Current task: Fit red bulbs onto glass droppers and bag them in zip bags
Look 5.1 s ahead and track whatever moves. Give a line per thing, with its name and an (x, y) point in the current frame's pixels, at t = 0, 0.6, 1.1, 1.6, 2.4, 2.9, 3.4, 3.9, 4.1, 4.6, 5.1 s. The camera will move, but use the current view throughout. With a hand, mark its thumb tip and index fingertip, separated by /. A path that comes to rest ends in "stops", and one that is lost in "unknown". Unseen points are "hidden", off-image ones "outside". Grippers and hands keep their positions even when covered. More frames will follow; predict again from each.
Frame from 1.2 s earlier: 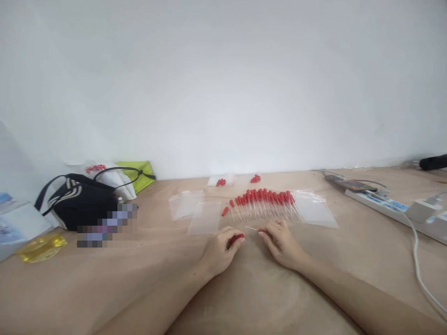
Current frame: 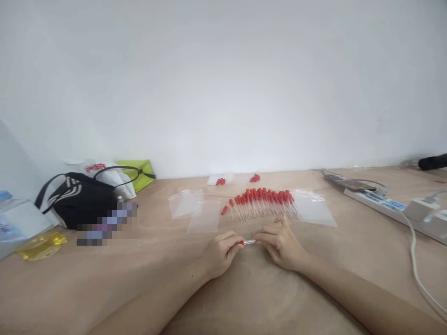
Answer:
red rubber bulb: (239, 244) (239, 247) (240, 240) (255, 206) (238, 198) stops
glass dropper tube: (250, 242) (249, 244) (247, 240) (261, 219) hidden hidden hidden hidden hidden hidden hidden
red rubber bulb: (225, 210) (225, 210) (225, 210) (225, 210) (225, 210) (227, 216) (229, 222) (235, 229) (236, 232) (235, 239) (236, 245)
glass dropper tube: hidden hidden hidden hidden hidden hidden (257, 215) (249, 231) (248, 233) (248, 239) (249, 243)
left hand: (242, 244)/(247, 247) (244, 248)/(247, 252) (239, 242)/(249, 234) (226, 233)/(227, 225) (224, 229)/(226, 223) (225, 208)/(226, 209) (228, 219)/(229, 217) (234, 232)/(239, 231) (237, 234)/(242, 235) (238, 238)/(243, 241) (243, 247)/(245, 249)
right hand: (262, 240)/(254, 244) (256, 242)/(253, 250) (252, 241)/(250, 247) (263, 221)/(261, 222) (238, 204)/(239, 206) (231, 208)/(230, 210) (258, 219)/(255, 220) (262, 235)/(259, 237) (261, 236)/(257, 238) (258, 238)/(253, 241) (259, 241)/(255, 246)

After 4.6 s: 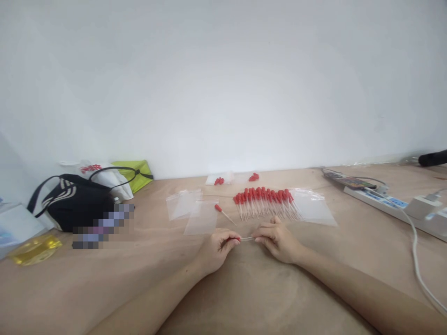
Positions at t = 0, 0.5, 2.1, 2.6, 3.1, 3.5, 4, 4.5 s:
glass dropper with red bulb: (223, 213) (223, 213) (223, 213) (223, 213) (230, 209) stops
left hand: (237, 240)/(242, 243) (242, 249)/(244, 251) unknown
right hand: (257, 239)/(252, 242) (258, 242)/(254, 247) (272, 224)/(269, 224) stops

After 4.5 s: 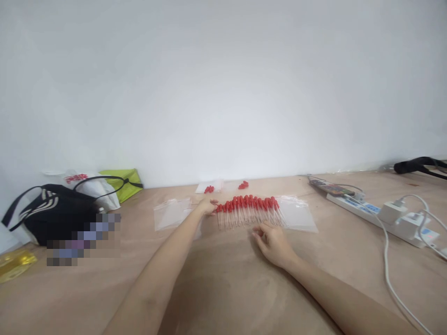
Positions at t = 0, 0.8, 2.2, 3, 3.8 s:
clear zip bag: hidden (192, 223) (235, 274) (233, 263) (234, 267)
left hand: (221, 203)/(220, 202) (194, 231)/(197, 226) (229, 297)/(237, 258) (221, 278)/(228, 258) (219, 280)/(227, 258)
right hand: (257, 236)/(253, 234) (257, 236)/(254, 235) (261, 319)/(239, 287) (252, 206)/(252, 200) (280, 224)/(287, 213)

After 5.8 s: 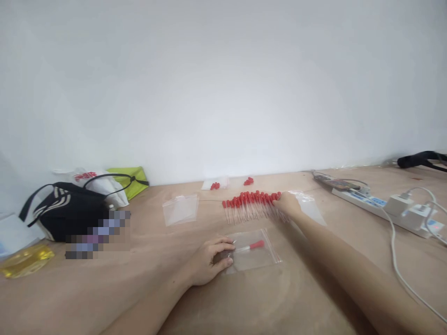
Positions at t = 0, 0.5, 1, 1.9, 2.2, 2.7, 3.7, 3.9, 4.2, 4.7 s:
glass dropper with red bulb: hidden (286, 199) (288, 223) (261, 238) (258, 242) stops
glass dropper with red bulb: hidden hidden hidden hidden hidden hidden (283, 202) (282, 200) (293, 210) (287, 224)
left hand: (232, 261)/(237, 251) (230, 257)/(240, 251) (233, 260)/(242, 250) (235, 258)/(243, 240) (235, 257)/(244, 240) (236, 258)/(246, 244) (230, 258)/(240, 254) (231, 260)/(242, 250) (232, 259)/(243, 246) (234, 259)/(243, 244)
right hand: (277, 204)/(277, 206) (282, 199)/(283, 203) (287, 218)/(293, 213) (269, 236)/(266, 237) (267, 241)/(264, 240) (271, 245)/(262, 229) (278, 197)/(282, 192) (278, 195)/(281, 189) (294, 207)/(296, 199) (289, 222)/(295, 218)

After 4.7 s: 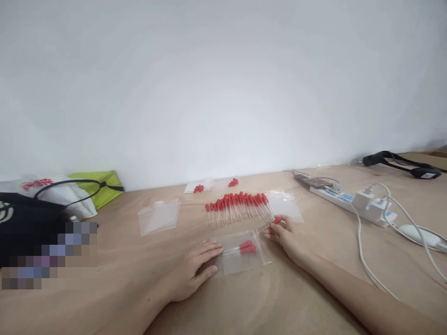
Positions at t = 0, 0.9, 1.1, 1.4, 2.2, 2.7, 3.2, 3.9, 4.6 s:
glass dropper with red bulb: (269, 226) (242, 246) (236, 245) stops
glass dropper with red bulb: hidden hidden hidden (274, 201) (271, 219) (256, 229) (242, 241) (232, 241) (232, 241)
right hand: (271, 224)/(276, 219) (252, 241)/(250, 252) (273, 220)/(271, 222) (270, 201)/(271, 198) (271, 218)/(277, 207) (260, 226)/(265, 226) (250, 239)/(254, 238) (258, 230)/(258, 232) unknown

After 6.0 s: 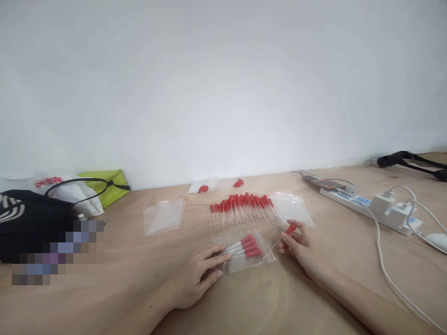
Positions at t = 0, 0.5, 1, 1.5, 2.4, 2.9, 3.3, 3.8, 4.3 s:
clear zip bag: (244, 251) (242, 251) (243, 255) (239, 257) (233, 264) (167, 291) (177, 215) (193, 219) (193, 219)
glass dropper with red bulb: (284, 235) (264, 255) (247, 265) (240, 263) hidden hidden hidden hidden hidden
clear zip bag: (163, 217) (163, 217) (163, 217) (163, 217) (163, 217) (163, 217) (163, 217) (161, 220) (144, 208)
left hand: (218, 272)/(231, 257) (219, 274)/(231, 256) (222, 277)/(232, 259) (216, 274)/(226, 254) (254, 270)/(267, 256) (191, 248)/(184, 246) (170, 216)/(165, 211) (174, 224)/(164, 223) (147, 213)/(145, 212)
right hand: (281, 231)/(287, 222) (267, 259)/(268, 253) (263, 273)/(266, 255) (254, 266)/(259, 257) (268, 249)/(274, 251) stops

